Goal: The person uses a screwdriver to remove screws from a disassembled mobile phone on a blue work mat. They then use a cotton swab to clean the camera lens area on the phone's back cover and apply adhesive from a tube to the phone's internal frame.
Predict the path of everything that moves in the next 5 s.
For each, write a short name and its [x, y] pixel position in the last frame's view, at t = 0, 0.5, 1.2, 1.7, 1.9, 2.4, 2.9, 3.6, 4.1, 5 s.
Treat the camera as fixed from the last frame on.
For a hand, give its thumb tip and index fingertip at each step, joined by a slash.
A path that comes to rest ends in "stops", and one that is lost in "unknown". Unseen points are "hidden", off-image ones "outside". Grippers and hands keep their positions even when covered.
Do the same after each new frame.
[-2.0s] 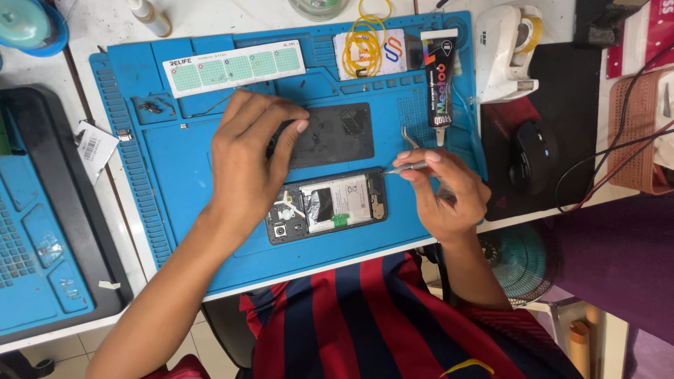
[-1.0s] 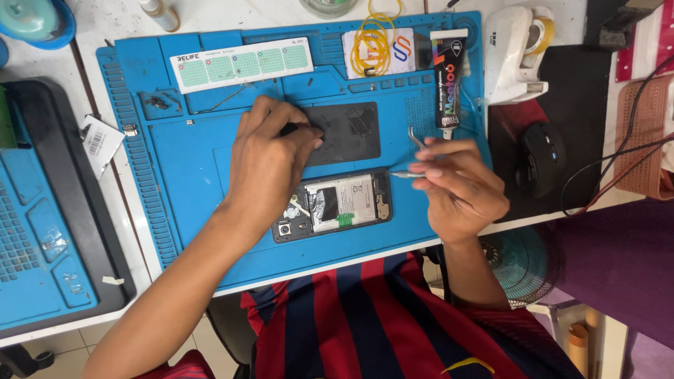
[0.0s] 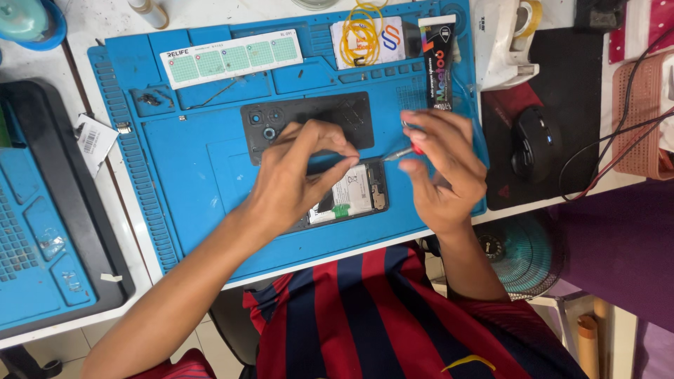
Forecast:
silver precision screwdriver with red cap: [404, 152] [426, 169] [423, 169] [420, 181] [417, 180] [404, 178] [396, 188] [392, 190] [400, 182] [424, 163]
left hand: [353, 162]/[340, 142] [362, 176]/[353, 149] [359, 180]/[355, 163] [361, 178]/[349, 148] [363, 178]/[359, 149] [331, 140]/[331, 130] [308, 124]/[312, 118] [308, 141]/[312, 136] [313, 132]/[315, 127] [320, 140]/[319, 145]
right hand: [399, 159]/[415, 139] [443, 169]/[474, 148] [437, 168]/[472, 143] [411, 184]/[463, 168] [412, 183]/[457, 162] [398, 181]/[424, 158] [407, 187]/[410, 184] [388, 191]/[401, 183] [408, 181]/[418, 171] [435, 159]/[461, 142]

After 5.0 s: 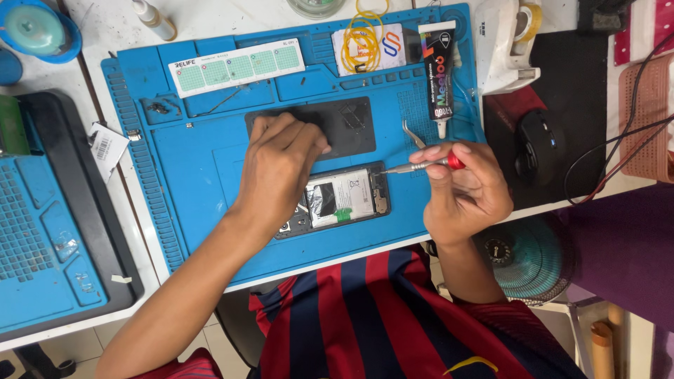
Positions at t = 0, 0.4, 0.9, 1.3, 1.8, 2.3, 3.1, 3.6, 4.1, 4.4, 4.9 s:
silver precision screwdriver with red cap: [423, 165] [418, 162] [421, 168] [427, 173] [427, 173] [429, 169] [415, 185] [425, 191] [434, 176] [420, 187] [412, 186]
left hand: [321, 144]/[320, 149] [331, 151]/[340, 140] [352, 168]/[350, 163] [351, 170]/[354, 166] [351, 170]/[353, 169] [352, 175]/[357, 164] [356, 178]/[357, 171] [360, 180]/[361, 174] [348, 155]/[358, 138] [333, 139]/[340, 127] [329, 129]/[336, 122]
right hand: [434, 161]/[459, 144] [433, 158]/[460, 129] [444, 167]/[473, 151] [453, 174]/[485, 154] [452, 174]/[482, 157] [456, 168]/[487, 144] [431, 170]/[449, 167] [420, 188]/[470, 178] [428, 179]/[474, 153] [413, 187]/[442, 163] [401, 185]/[428, 161]

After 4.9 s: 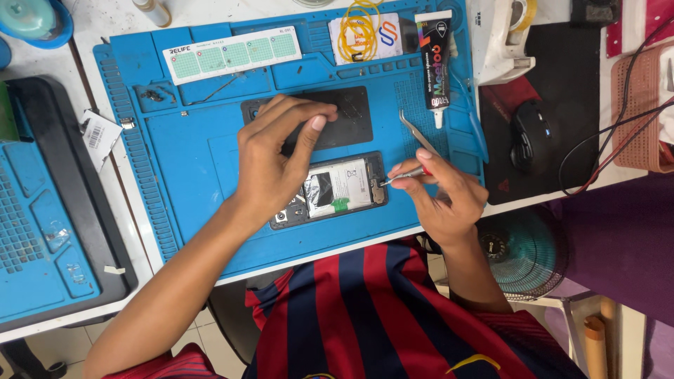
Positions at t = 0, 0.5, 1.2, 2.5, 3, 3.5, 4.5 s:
silver precision screwdriver with red cap: [406, 175] [397, 193] [391, 186] [481, 204] [455, 206] [408, 190] [395, 209]
left hand: [323, 117]/[330, 111] [310, 129]/[314, 121] [312, 135]/[311, 128] [384, 204]/[361, 194] [378, 198]/[354, 197] [345, 181]/[321, 145] [294, 118]/[300, 109]
right hand: [395, 175]/[422, 148] [387, 205]/[402, 194] [397, 185]/[399, 178] [528, 212]/[580, 185] [475, 218]/[496, 190] [407, 186]/[419, 166] [387, 223]/[395, 212]

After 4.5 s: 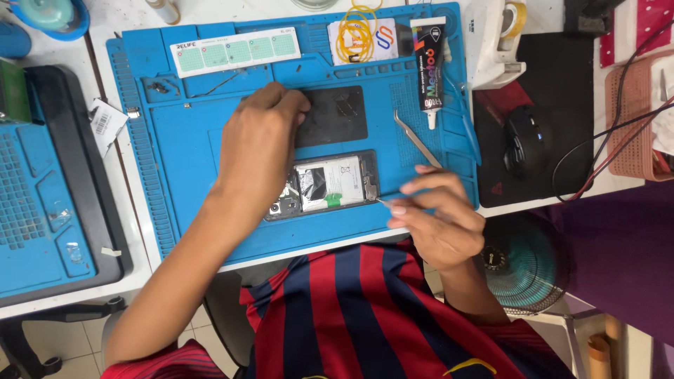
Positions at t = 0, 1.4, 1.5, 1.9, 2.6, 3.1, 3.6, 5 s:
silver precision screwdriver with red cap: [391, 204] [414, 185] [415, 186] [462, 183] [459, 192] [472, 191] [482, 208] [390, 195]
left hand: [296, 115]/[303, 107] [309, 123]/[307, 122] [312, 120]/[310, 120] [356, 168]/[345, 146] [372, 186]/[358, 165] [374, 183]/[356, 167] [384, 189]/[364, 175] [256, 176]/[248, 162]
right hand: [383, 218]/[391, 207] [419, 184]/[430, 174] [423, 185]/[433, 175] [494, 187]/[541, 164] [489, 207]/[541, 185] [502, 203]/[561, 183] [525, 223]/[581, 214] [394, 210]/[399, 186]

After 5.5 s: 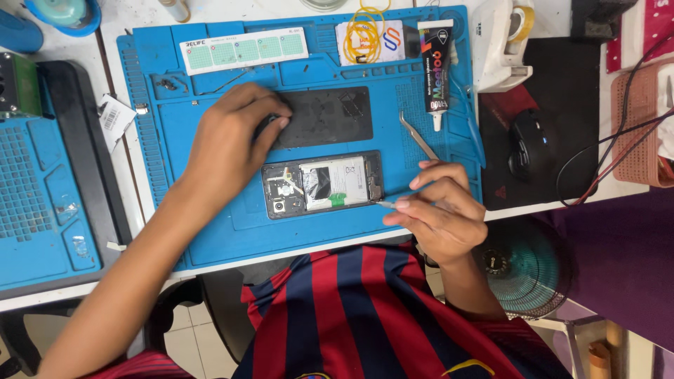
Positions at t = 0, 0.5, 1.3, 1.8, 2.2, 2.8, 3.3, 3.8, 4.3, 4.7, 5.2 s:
silver precision screwdriver with red cap: [391, 205] [387, 205] [422, 189] [379, 163] [380, 134] [382, 147] [379, 142] [377, 138] [334, 145] [313, 155] [299, 162]
left hand: [283, 123]/[285, 114] [316, 129]/[316, 125] [304, 119]/[304, 117] [302, 130]/[304, 116] [306, 142]/[304, 123] [302, 150]/[304, 145] [313, 158]/[309, 149] [310, 159]/[307, 154] [296, 166]/[292, 159] [257, 163]/[256, 157] [256, 160]/[251, 156]
right hand: [381, 220]/[396, 202] [380, 217]/[390, 206] [435, 186]/[457, 163] [381, 158]/[399, 129] [393, 127]/[419, 95] [414, 151]/[453, 112] [403, 145]/[437, 105] [400, 133]/[434, 96] [330, 159]/[363, 110] [315, 158]/[315, 125] [298, 173]/[292, 142]

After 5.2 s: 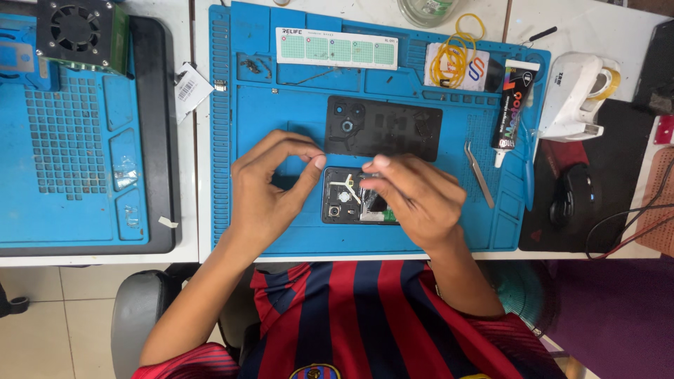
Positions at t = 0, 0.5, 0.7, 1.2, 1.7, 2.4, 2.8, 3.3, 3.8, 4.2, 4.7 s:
silver precision screwdriver with red cap: [373, 175] [372, 178] [370, 177] [370, 178] [394, 180] [382, 174] [381, 175] [367, 180] [363, 173] [366, 174] [354, 182]
left hand: [321, 159]/[316, 154] [328, 169]/[318, 168] [331, 176]/[321, 173] [335, 181]/[330, 174] [340, 189]/[333, 180] [340, 186]/[333, 178] [339, 187]/[333, 179] [336, 188]/[333, 181] [336, 185]/[330, 174] [333, 178]/[330, 169] [329, 176]/[331, 166]
right hand: [363, 182]/[378, 156] [363, 188]/[376, 159] [358, 184]/[371, 160] [369, 174]/[367, 158] [411, 177]/[427, 151] [394, 165]/[403, 147] [393, 168]/[403, 148] [387, 169]/[383, 154] [363, 174]/[372, 148] [367, 173]/[379, 150] [355, 183]/[343, 169]

